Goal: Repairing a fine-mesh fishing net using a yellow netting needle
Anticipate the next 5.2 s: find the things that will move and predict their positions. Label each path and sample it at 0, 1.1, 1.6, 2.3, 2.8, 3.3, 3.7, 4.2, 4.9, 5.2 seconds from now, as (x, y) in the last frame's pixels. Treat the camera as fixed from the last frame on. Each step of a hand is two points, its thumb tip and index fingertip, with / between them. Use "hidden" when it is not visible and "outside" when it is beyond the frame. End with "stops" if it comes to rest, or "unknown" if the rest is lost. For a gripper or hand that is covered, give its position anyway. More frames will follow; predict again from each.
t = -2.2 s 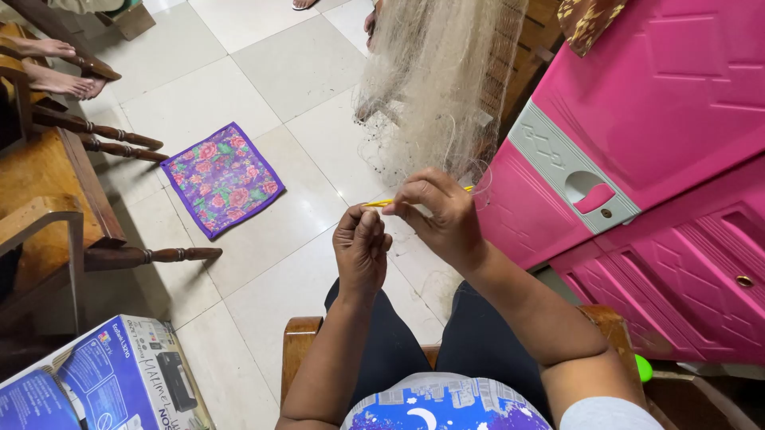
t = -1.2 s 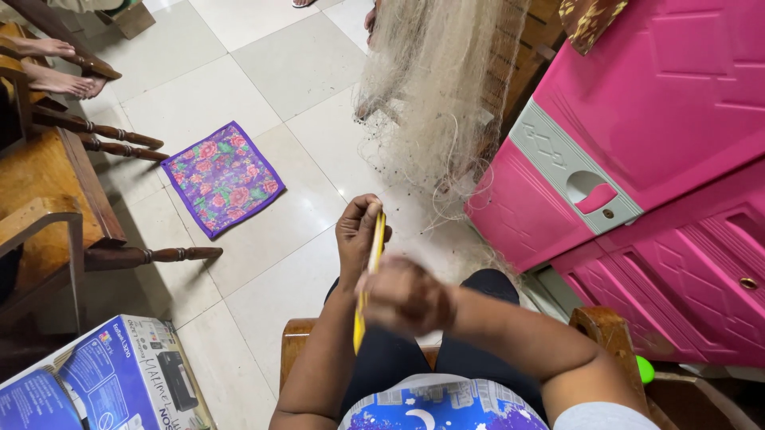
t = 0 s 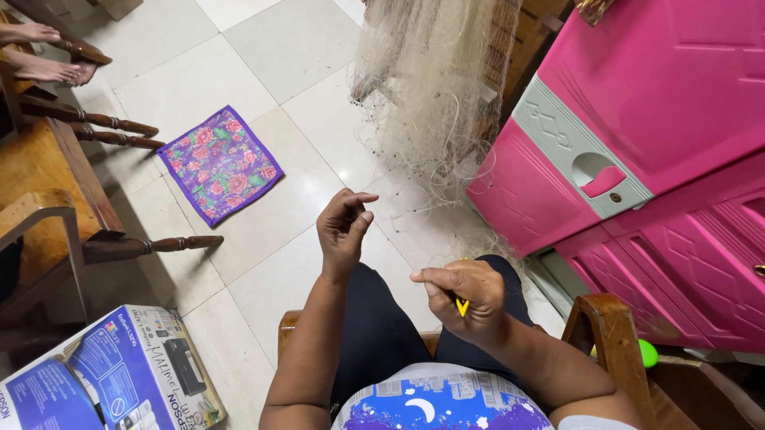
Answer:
yellow netting needle: (460, 303) (415, 308) (419, 248) (421, 229) (408, 228) (401, 235) (482, 215) (506, 233) (424, 211) (431, 200)
left hand: (371, 209)/(374, 198) (384, 225)/(388, 210) (357, 245)/(383, 217) (357, 243)/(386, 222) (325, 227)/(393, 225) (373, 242)/(402, 215) (375, 223)/(389, 211) (382, 221)/(386, 212) (375, 203)/(393, 214) (374, 208)/(394, 220)
right hand: (427, 280)/(411, 276) (379, 350)/(366, 309) (422, 240)/(393, 243) (407, 226)/(408, 223) (396, 227)/(396, 223) (407, 240)/(405, 242) (482, 220)/(476, 210) (474, 235)/(466, 232) (430, 207)/(405, 184) (413, 199)/(418, 195)

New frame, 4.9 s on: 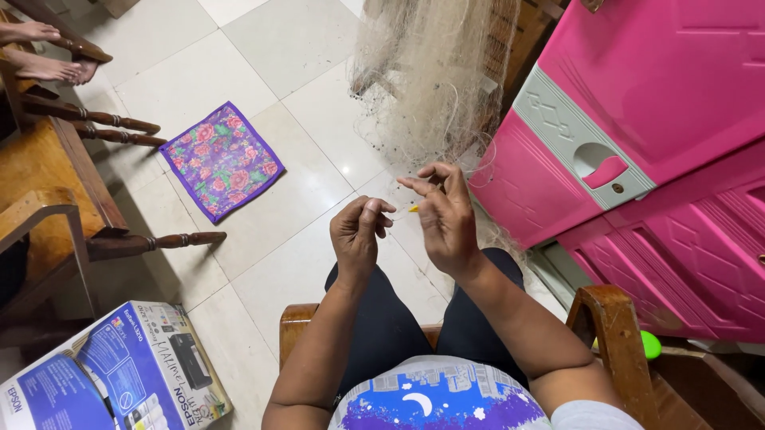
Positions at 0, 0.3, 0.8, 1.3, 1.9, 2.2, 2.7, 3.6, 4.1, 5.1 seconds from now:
yellow netting needle: (421, 207) (428, 196) (396, 214) (455, 277) (455, 300) (452, 303) (505, 285) (510, 314) (526, 304) (539, 316)
fine-mesh fishing net: (424, 81) (425, 79) (424, 80) (423, 84) (425, 85) (425, 85) (426, 78) (455, 60) (455, 57) (462, 55)
left hand: (372, 199)/(390, 210) (371, 205)/(391, 216) (379, 208)/(398, 223) (371, 202)/(392, 217) (354, 202)/(385, 209) (391, 205)/(389, 207) (406, 195)/(410, 194) (393, 173)/(442, 185) (359, 215)/(384, 143) (381, 184)/(446, 170)
right hand: (426, 203)/(401, 180) (410, 195)/(415, 191) (389, 221)/(392, 208) (485, 278)/(488, 269) (427, 291)/(414, 282) (424, 291)/(417, 291) (475, 267)/(465, 268) (471, 320)/(453, 320) (497, 295)/(483, 291) (503, 319)/(485, 321)

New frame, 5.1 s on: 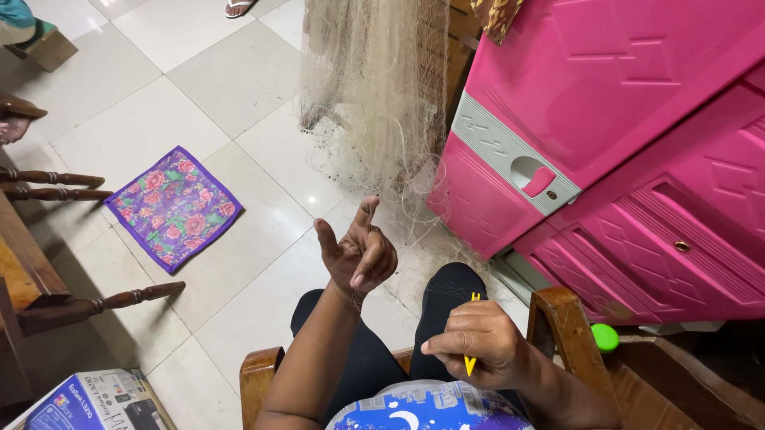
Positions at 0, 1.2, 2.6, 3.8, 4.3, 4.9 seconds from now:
yellow netting needle: (472, 334) (428, 250) (417, 231) (277, 360) (267, 390) (262, 403)
fine-mesh fishing net: (375, 98) (354, 104) (355, 103) (351, 117) (340, 116) (348, 117)
left hand: (317, 223)/(376, 203) (292, 296)/(331, 221) (373, 205)/(380, 203) (285, 253)/(316, 253) (288, 259)/(315, 251) (314, 259)/(323, 239)
right hand: (440, 342)/(424, 347) (412, 247)/(378, 226) (378, 250)/(387, 254) (259, 419)/(268, 413) outside outside

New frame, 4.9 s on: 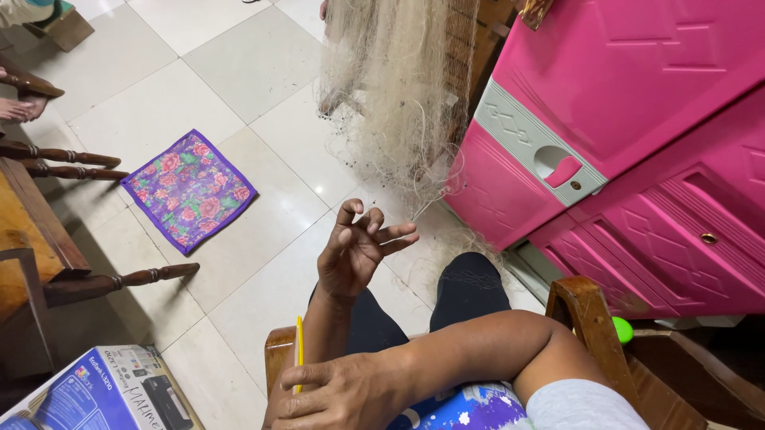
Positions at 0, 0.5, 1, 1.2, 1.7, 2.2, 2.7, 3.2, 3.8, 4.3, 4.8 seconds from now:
yellow netting needle: (299, 370) (298, 362) (337, 326) (355, 318) (356, 320) (345, 339) (339, 349) (339, 345) (338, 344) (335, 356) (333, 364)
left hand: (351, 233)/(360, 214) (360, 237)/(361, 210) (338, 233)/(352, 210) (331, 232)/(347, 205) (339, 234)/(350, 201) (339, 237)/(347, 197) (338, 241)/(346, 203) (336, 240)/(345, 201) (338, 242)/(344, 203) (334, 245)/(349, 207) (320, 237)/(333, 201)
right hand: outside outside/(285, 420) (311, 361)/(306, 367) (335, 350)/(321, 356) (334, 361)/(323, 362) (324, 371)/(318, 383) (317, 383)/(312, 394) (318, 375)/(311, 389) (313, 383)/(312, 390) (314, 394)/(309, 406) (321, 395)/(312, 393)

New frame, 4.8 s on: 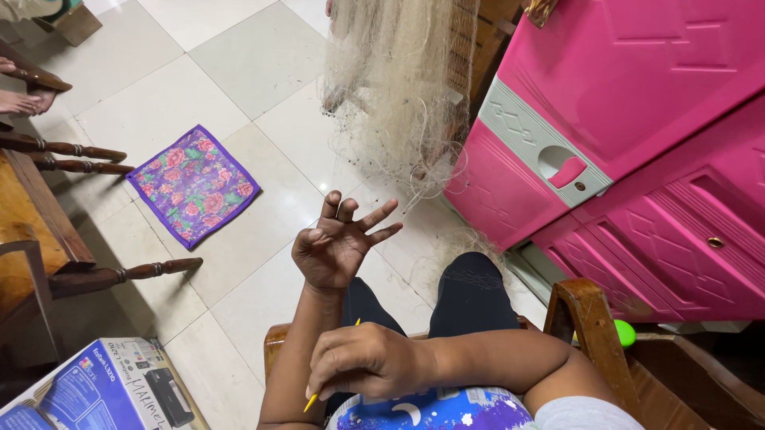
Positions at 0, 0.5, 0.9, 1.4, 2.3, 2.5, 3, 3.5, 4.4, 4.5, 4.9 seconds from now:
yellow netting needle: (332, 364) (320, 375) (311, 381) (310, 376) (317, 355) (311, 355) (337, 345) (382, 279) (419, 245) (422, 248) (421, 252)
left hand: (322, 236)/(335, 200) (329, 235)/(343, 190) (363, 227)/(374, 203) (380, 227)/(366, 215) (361, 227)/(361, 227) (363, 226)/(376, 233) (333, 222)/(337, 224) (319, 223)/(324, 223) (322, 221)/(332, 228) stops
right hand: (320, 395)/(310, 392) (307, 404)/(300, 400) (300, 416)/(288, 414) (297, 416)/(286, 420) (289, 411)/(285, 421) (284, 411)/(287, 419) (310, 379)/(301, 382) (378, 283)/(370, 272) (375, 254)/(378, 221) (377, 257)/(379, 223) (379, 259)/(379, 223)

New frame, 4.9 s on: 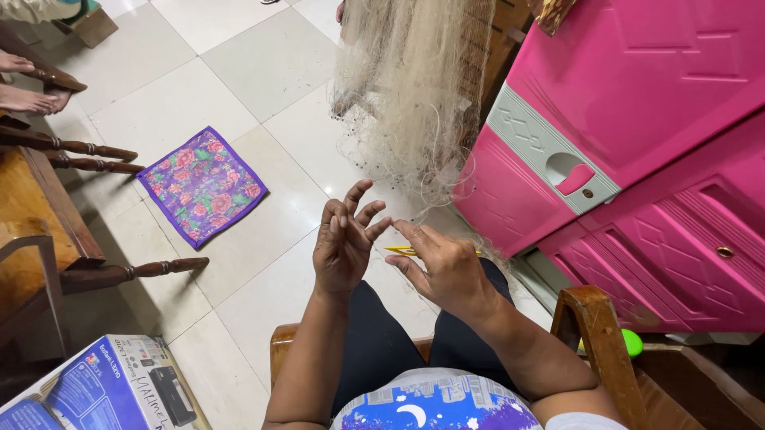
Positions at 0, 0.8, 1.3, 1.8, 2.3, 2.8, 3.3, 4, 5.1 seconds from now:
yellow netting needle: (430, 251) (438, 283) (408, 307) (327, 262) (332, 282) (336, 292) (344, 295) (341, 293) (343, 302)
fine-mesh fishing net: (403, 93) (413, 99) (416, 103) (416, 104) (410, 101) (408, 101) (406, 101) (406, 100) (408, 94)
left hand: (335, 217)/(345, 225) (361, 228)/(368, 235) (364, 230)/(370, 236) (391, 230)/(395, 215) (390, 244)/(381, 217) (381, 240)/(361, 218) (381, 240)/(369, 217) (376, 240)/(358, 216) (372, 250)/(375, 211)
right hand: (389, 257)/(390, 221) (393, 293)/(398, 252) (382, 324)/(367, 277) (287, 281)/(299, 230) (293, 302)/(299, 251) (295, 317)/(297, 261) (303, 321)/(305, 263) (302, 315)/(297, 257) (305, 325)/(304, 271)

